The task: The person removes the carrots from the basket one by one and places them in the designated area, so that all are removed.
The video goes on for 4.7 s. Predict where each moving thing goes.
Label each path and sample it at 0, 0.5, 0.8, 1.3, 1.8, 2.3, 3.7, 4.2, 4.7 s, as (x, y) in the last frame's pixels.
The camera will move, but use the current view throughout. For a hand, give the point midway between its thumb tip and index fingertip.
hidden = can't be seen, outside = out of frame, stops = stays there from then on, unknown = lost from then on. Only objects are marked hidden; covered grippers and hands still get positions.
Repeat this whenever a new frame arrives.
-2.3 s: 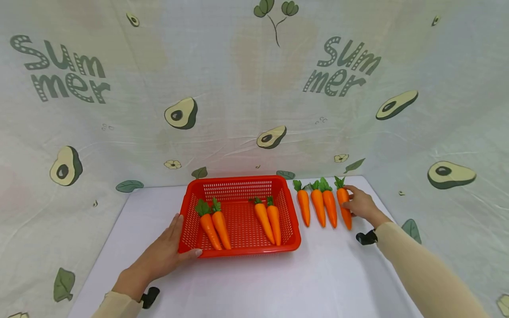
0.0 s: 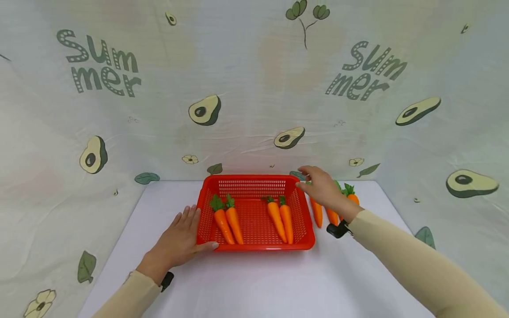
orange toy carrot: (234, 223) (234, 223) (234, 223) (233, 223) (243, 219) (249, 208) (337, 211) (338, 240) (337, 242)
right hand: (300, 178) (245, 199) (234, 213) (228, 219) (235, 217) (242, 204) (335, 201) (334, 230) (332, 233)

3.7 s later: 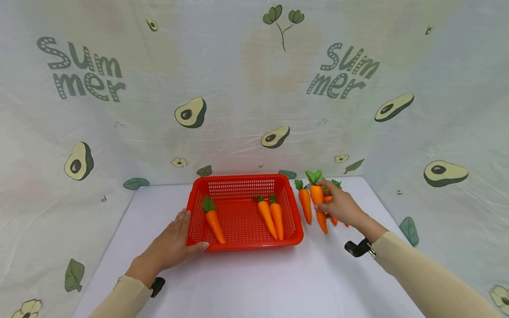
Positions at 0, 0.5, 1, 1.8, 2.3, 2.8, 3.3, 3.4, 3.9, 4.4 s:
orange toy carrot: (319, 205) (320, 233) (319, 235) (316, 232) (316, 231) (309, 232) stops
right hand: (319, 197) (319, 225) (319, 228) (319, 226) (321, 227) (323, 217) (282, 185) (266, 186) (220, 207) (206, 216)

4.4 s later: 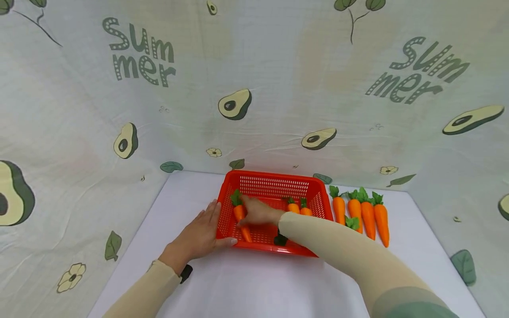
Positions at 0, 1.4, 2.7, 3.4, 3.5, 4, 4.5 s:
orange toy carrot: (242, 221) (292, 198) (393, 225) (392, 258) (391, 260) stops
right hand: (237, 211) (286, 190) (386, 214) (384, 248) (382, 250) stops

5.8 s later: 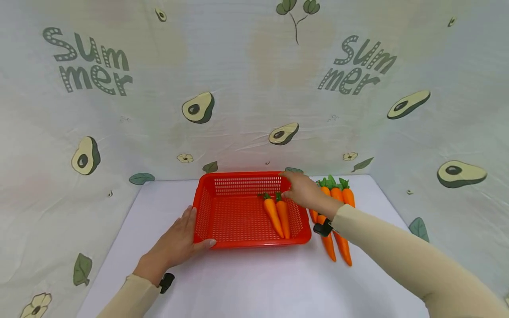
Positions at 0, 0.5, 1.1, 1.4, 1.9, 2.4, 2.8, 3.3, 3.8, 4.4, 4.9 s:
orange toy carrot: (273, 215) (273, 215) (262, 222) (261, 223) (257, 209) (269, 197) (286, 193) (334, 198) (366, 225) (357, 235) (358, 237)
right hand: (283, 186) (266, 197) (255, 214) (253, 219) (251, 202) (265, 189) (283, 185) (333, 189) (367, 217) (359, 228) (360, 230)

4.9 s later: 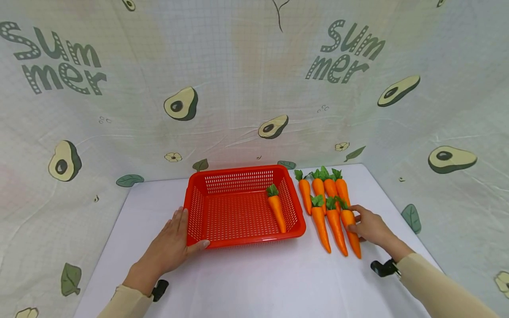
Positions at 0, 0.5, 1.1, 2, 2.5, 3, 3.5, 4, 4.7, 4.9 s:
orange toy carrot: (351, 230) (351, 231) (352, 230) (350, 268) stops
orange toy carrot: (277, 211) (277, 211) (277, 211) (277, 211) (277, 211) (275, 213) (275, 214) (257, 223) (256, 227) (253, 219)
right hand: (353, 222) (352, 222) (353, 221) (311, 183) (266, 193) (267, 202) (267, 203) (257, 207) (245, 231) (243, 218)

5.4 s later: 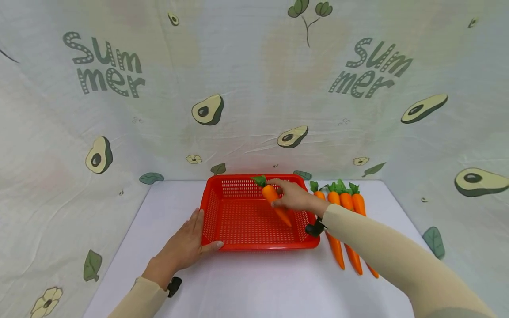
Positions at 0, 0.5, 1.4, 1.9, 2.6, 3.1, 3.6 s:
orange toy carrot: (276, 202) (295, 191) (359, 203) (381, 223) (382, 239) stops
right hand: (269, 195) (293, 181) (360, 194) (384, 216) (386, 232) stops

